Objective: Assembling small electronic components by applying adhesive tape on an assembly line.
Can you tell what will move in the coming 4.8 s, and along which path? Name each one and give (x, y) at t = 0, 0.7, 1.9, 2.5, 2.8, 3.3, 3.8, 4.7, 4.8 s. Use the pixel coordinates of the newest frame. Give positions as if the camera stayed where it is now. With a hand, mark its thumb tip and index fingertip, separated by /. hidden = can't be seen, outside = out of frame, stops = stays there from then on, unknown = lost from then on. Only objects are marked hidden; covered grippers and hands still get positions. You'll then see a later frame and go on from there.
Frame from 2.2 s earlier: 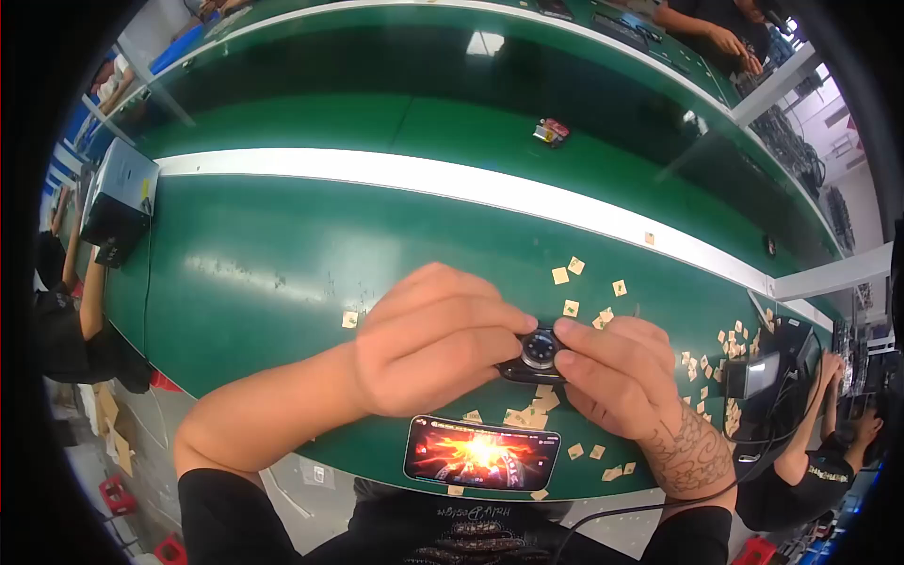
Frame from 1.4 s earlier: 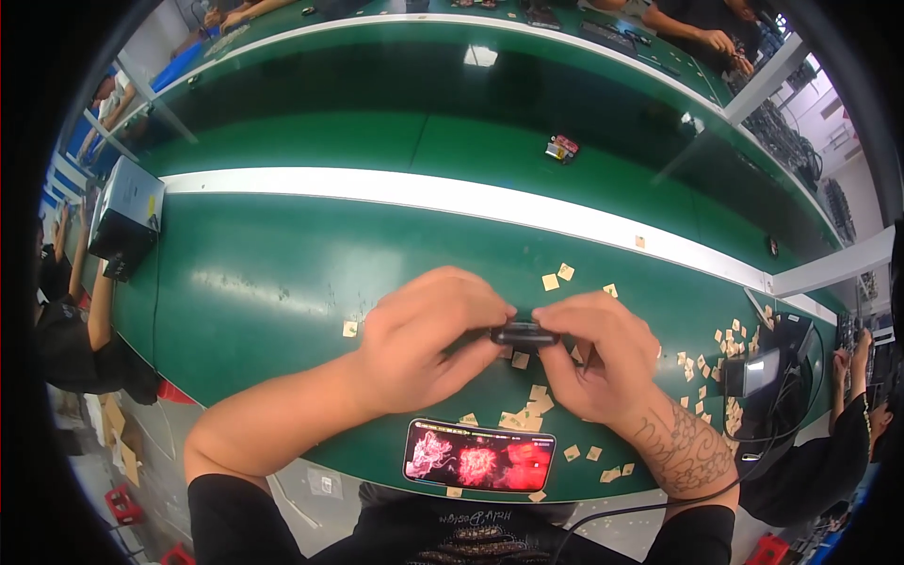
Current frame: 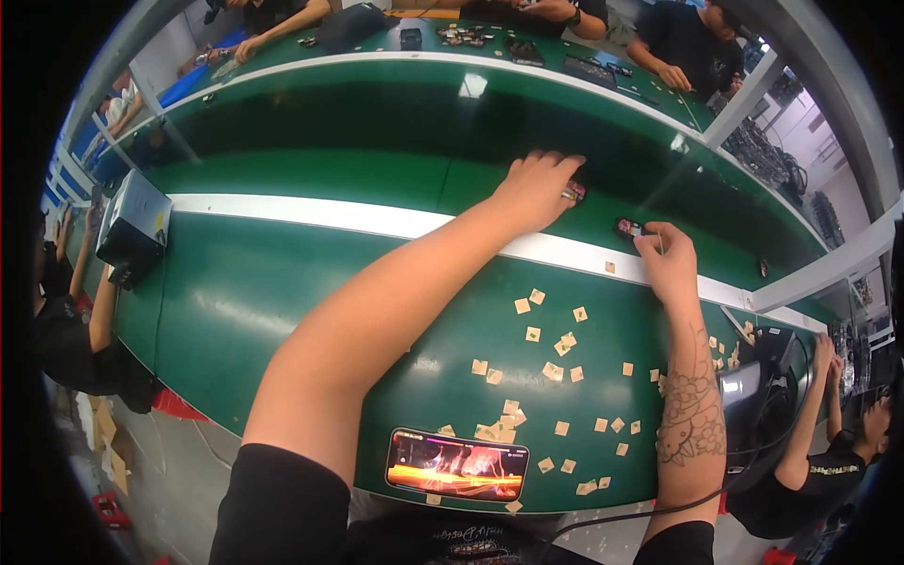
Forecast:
small black electronic device with exposed circuit board: (630, 229) (677, 242) stops
small black electronic device with exposed circuit board: (572, 192) (486, 333) (481, 345) (479, 343) (482, 342) (477, 339) (472, 339) stops
metal tweezers: hidden hidden hidden hidden hidden (520, 344) (545, 361) hidden hidden
left hand: (567, 200)/(577, 161) (471, 362)/(489, 310) (468, 373)/(481, 328) (471, 367)/(473, 330) (469, 370)/(474, 333) (469, 368)/(479, 318) (465, 366)/(479, 316) (350, 502)/(392, 461) (334, 491)/(378, 454)
right hand: (635, 238)/(647, 225) (534, 317)/(511, 301) (519, 373)/(510, 358) (521, 370)/(510, 351) (517, 368)/(505, 353) (525, 344)/(508, 335) (517, 383)/(523, 364) (508, 351)/(504, 324) (509, 352)/(497, 319)

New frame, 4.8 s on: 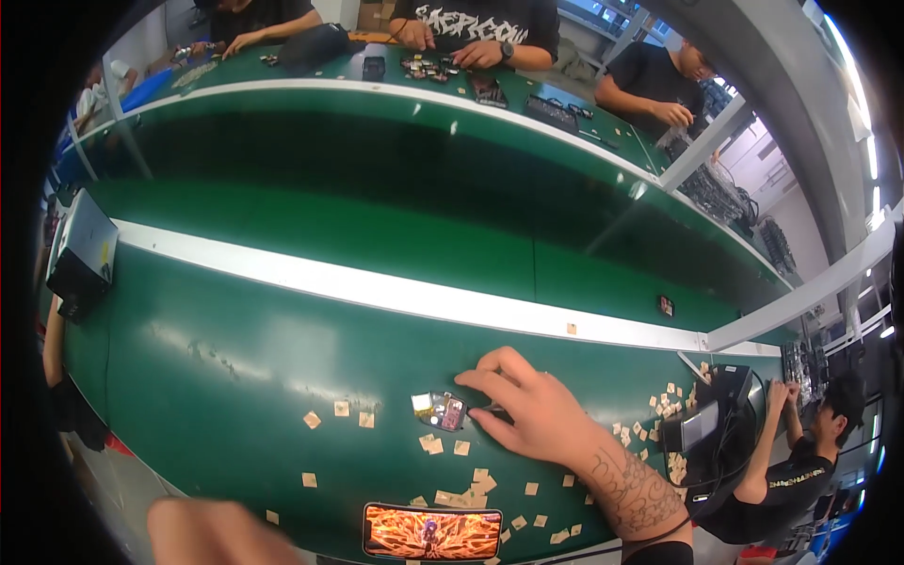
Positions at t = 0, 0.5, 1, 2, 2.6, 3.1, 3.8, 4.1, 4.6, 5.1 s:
metal tweezers: hidden hidden hidden (479, 415) (489, 411) (504, 392) hidden hidden hidden hidden
left hand: outside/(385, 557) (412, 407)/(426, 342) (436, 432)/(446, 390) (418, 431)/(435, 414) (432, 433)/(442, 411) (421, 435)/(436, 422) (430, 412)/(440, 386) (432, 414)/(436, 393) (432, 413)/(448, 369) (421, 405)/(437, 369)
right hand: (477, 415)/(465, 384) (471, 431)/(462, 406) (466, 425)/(460, 406) (460, 420)/(452, 402) (464, 413)/(455, 399) (482, 394)/(478, 377) (462, 414)/(467, 390) (458, 415)/(461, 396) (476, 399)/(476, 378) (478, 391)/(478, 368)

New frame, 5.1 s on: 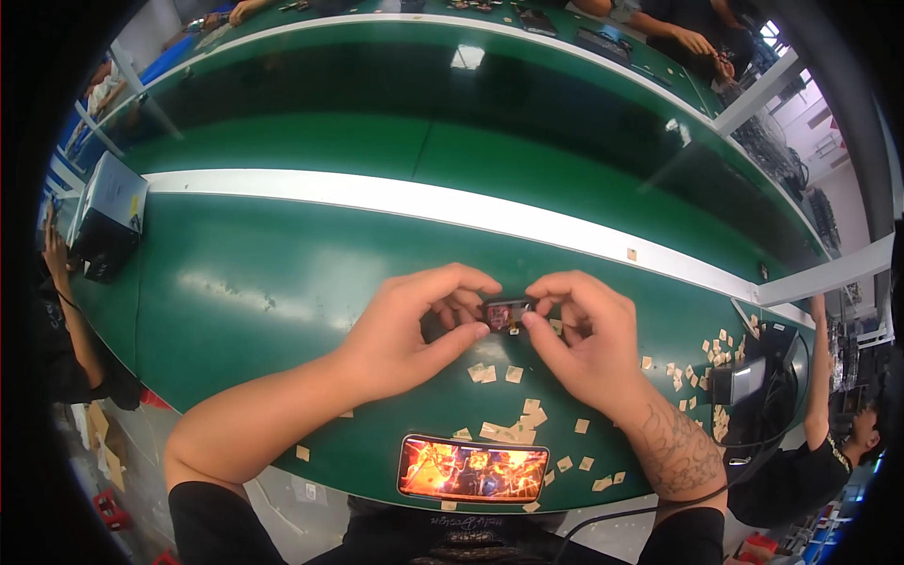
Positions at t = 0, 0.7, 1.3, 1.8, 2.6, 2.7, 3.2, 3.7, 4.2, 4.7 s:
small black electronic device with exposed circuit board: (507, 315) (642, 218) (712, 235) stops
left hand: (470, 330)/(489, 290) (469, 325)/(490, 286) (463, 323)/(488, 292) (446, 305)/(469, 266) (267, 130)/(244, 115) (267, 126)/(242, 115) (261, 130)/(246, 119) (268, 141)/(259, 124) (274, 139)/(267, 121) (279, 138)/(273, 119)
right hand: (532, 315)/(535, 288) (651, 225)/(655, 224) (633, 236)/(644, 223) (598, 254)/(597, 239) (595, 247)/(586, 239) (595, 248)/(587, 240) (597, 248)/(588, 241) (603, 255)/(595, 244) (596, 247)/(587, 238) (597, 245)/(589, 237)

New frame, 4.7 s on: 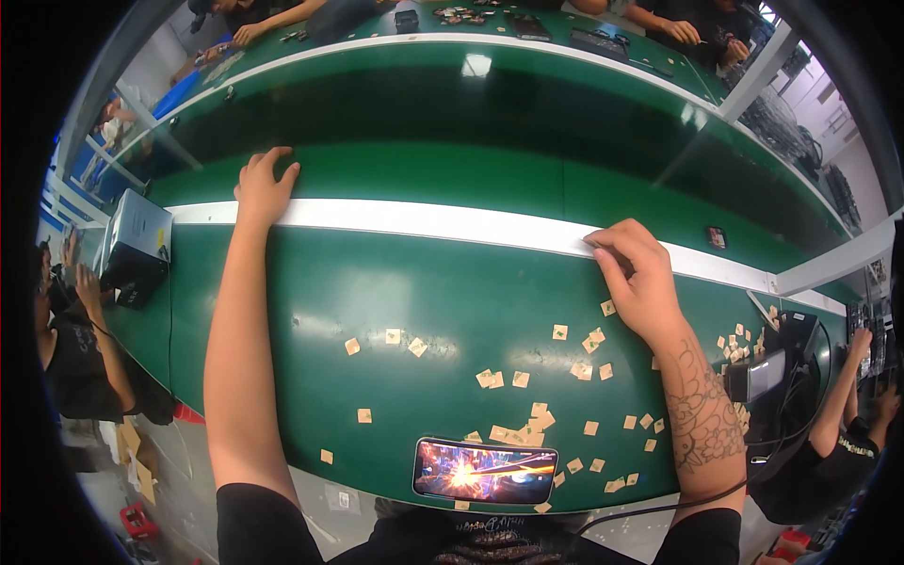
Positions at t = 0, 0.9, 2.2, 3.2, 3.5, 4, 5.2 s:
left hand: (292, 167)/(285, 150) (267, 172)/(258, 157) (291, 171)/(280, 153) (310, 170)/(298, 148) (314, 170)/(305, 148) (316, 171)/(311, 148) (304, 169)/(297, 150)

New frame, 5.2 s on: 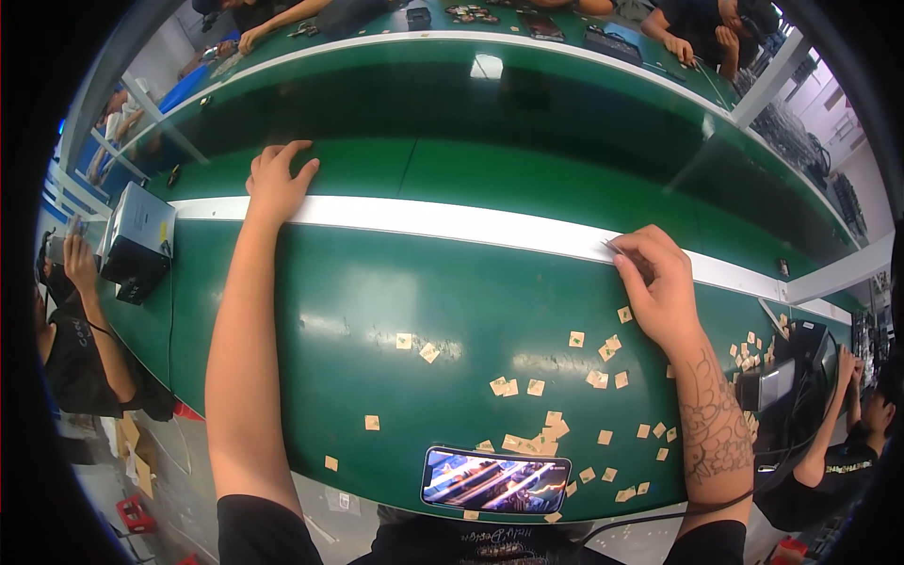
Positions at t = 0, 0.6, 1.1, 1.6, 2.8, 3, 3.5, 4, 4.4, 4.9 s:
small black electronic device with exposed circuit board: (174, 177) (174, 177) (174, 177) (174, 177) (174, 177) (174, 177) (174, 177) (199, 168) (205, 167) (206, 145)
left hand: (313, 164)/(305, 145) (311, 164)/(303, 145) (314, 164)/(308, 144) (316, 163)/(311, 145) (303, 163)/(292, 146) (310, 163)/(300, 146) (314, 162)/(306, 146) (213, 171)/(199, 156) (206, 168)/(197, 158) (211, 158)/(207, 143)

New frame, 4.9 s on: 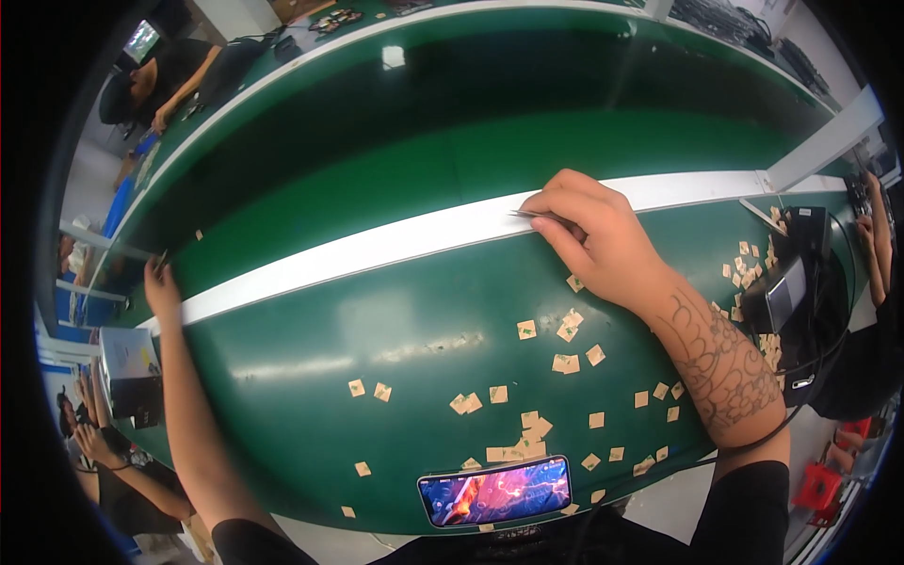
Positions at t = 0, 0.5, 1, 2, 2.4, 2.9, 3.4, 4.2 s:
small black electronic device with exposed circuit board: (160, 264) (410, 394) (429, 364) (430, 370) (422, 373) (408, 379) (424, 387) (439, 385)
metal tweezers: (541, 216) (544, 274) hidden hidden hidden (526, 289) (509, 339) (510, 354)
left hand: (175, 264)/(166, 252) (462, 358)/(468, 294) (482, 372)/(480, 304) (483, 371)/(478, 315) (482, 369)/(475, 315) (479, 383)/(455, 296) (474, 390)/(466, 305) (472, 394)/(473, 371)
right hand: (536, 222)/(525, 215) (523, 279)/(500, 276) (523, 358)/(511, 348) (520, 372)/(510, 361) (511, 351)/(496, 342) (531, 294)/(510, 291) (490, 345)/(481, 317) (502, 358)/(483, 342)

